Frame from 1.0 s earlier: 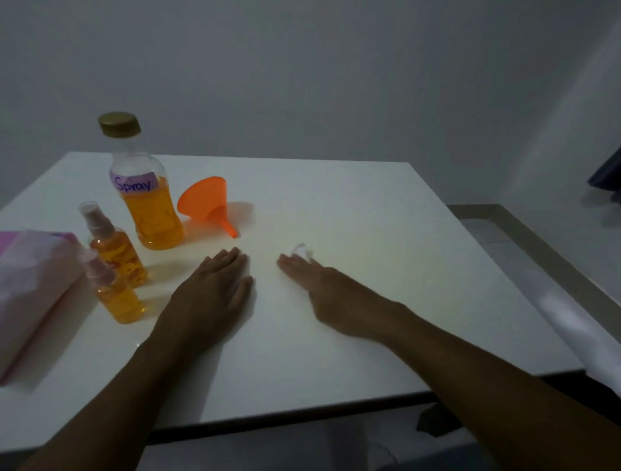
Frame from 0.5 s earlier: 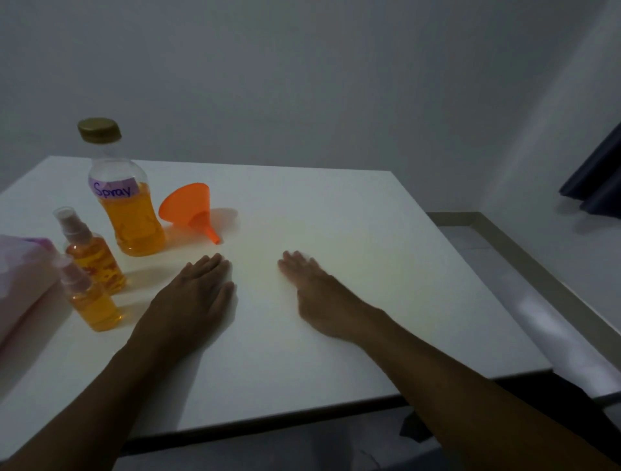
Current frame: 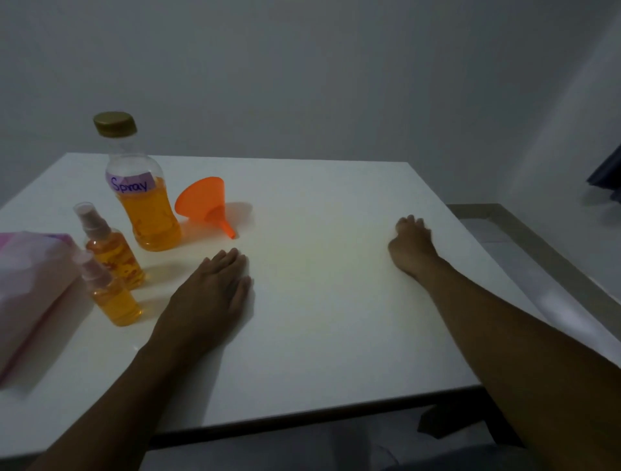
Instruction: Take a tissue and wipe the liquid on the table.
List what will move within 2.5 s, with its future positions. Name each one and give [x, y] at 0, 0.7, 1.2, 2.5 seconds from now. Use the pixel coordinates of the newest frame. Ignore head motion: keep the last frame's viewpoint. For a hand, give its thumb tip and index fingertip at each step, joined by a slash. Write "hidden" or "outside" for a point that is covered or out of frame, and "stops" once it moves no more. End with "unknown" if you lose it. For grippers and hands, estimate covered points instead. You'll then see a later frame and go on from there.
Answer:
white tissue: hidden hidden [321, 265] [571, 430]
left hand: [247, 277]/[244, 253] [248, 276]/[241, 257] [250, 276]/[243, 260] [542, 343]/[518, 309]
right hand: [397, 242]/[397, 221] [461, 272]/[438, 234] [353, 301]/[315, 265] [565, 430]/[550, 413]

